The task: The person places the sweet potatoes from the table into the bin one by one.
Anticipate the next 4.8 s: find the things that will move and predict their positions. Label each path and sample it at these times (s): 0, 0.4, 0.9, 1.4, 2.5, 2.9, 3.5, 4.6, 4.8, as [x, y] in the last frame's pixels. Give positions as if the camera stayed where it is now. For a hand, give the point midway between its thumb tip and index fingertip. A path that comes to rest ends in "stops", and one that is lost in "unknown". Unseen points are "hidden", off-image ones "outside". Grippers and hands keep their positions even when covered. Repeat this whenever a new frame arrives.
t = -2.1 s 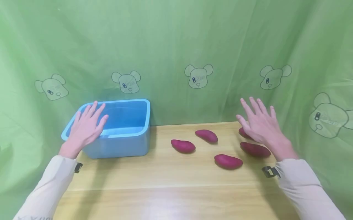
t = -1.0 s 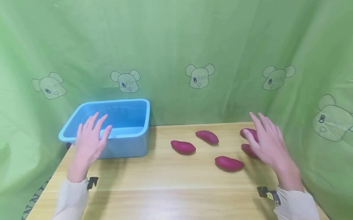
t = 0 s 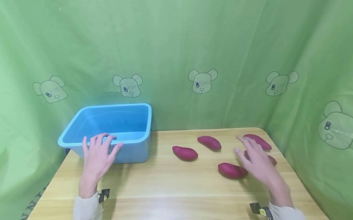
purple sweet potato: [233, 170] [233, 170] [233, 170] [231, 172] [232, 174] [230, 171] [227, 163] [224, 145] [221, 142]
right hand: [243, 142] [238, 152] [234, 160] [233, 167] [234, 174] [232, 171] [229, 160] [227, 142] [224, 139]

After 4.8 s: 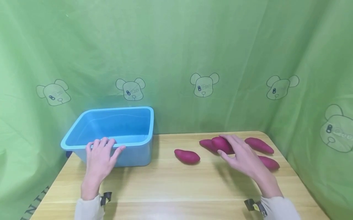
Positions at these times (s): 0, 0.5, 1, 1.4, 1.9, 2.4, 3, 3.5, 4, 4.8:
purple sweet potato: [224, 145] [217, 139] [209, 136] [201, 133] [193, 129] [183, 128] [174, 127] [167, 127] [160, 126] [146, 124]
right hand: [227, 142] [220, 137] [212, 133] [205, 130] [196, 127] [188, 126] [179, 126] [173, 125] [166, 123] [153, 121]

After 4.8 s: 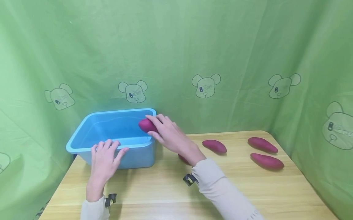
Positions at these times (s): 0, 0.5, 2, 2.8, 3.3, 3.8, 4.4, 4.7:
purple sweet potato: [149, 126] [140, 128] [131, 134] [140, 139] [145, 142] stops
right hand: [156, 124] [149, 125] [142, 132] [149, 132] [159, 134] [169, 139] [177, 144] [181, 144]

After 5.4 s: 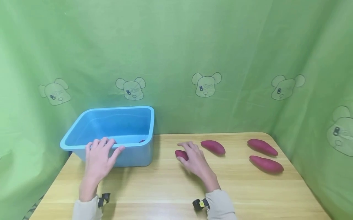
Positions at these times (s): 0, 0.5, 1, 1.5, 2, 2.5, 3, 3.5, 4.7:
purple sweet potato: [186, 156] [186, 157] [186, 159] [185, 159] [185, 156] [185, 153] [184, 152] [183, 149] [177, 149]
right hand: [186, 150] [189, 154] [191, 155] [191, 155] [191, 152] [191, 149] [191, 146] [191, 143] [189, 141]

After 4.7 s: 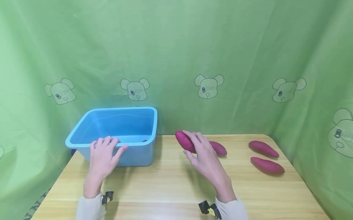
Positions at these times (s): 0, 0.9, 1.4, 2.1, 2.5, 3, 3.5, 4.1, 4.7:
purple sweet potato: [186, 142] [182, 138] [175, 134] [163, 128] [157, 126] [151, 125] [144, 124] [137, 122] [133, 123]
right hand: [192, 141] [187, 137] [182, 133] [170, 127] [165, 125] [159, 125] [153, 125] [146, 122] [142, 122]

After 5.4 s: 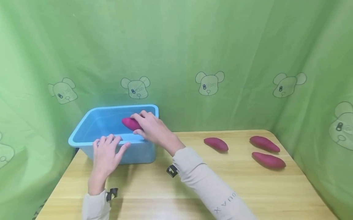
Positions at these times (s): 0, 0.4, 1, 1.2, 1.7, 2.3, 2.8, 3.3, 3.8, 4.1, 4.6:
purple sweet potato: [132, 124] [134, 132] [140, 134] [142, 135] [147, 137] stops
right hand: [141, 124] [141, 126] [144, 127] [146, 128] [157, 127] [169, 127] [179, 127] [189, 130] [197, 131] [200, 130] [209, 129]

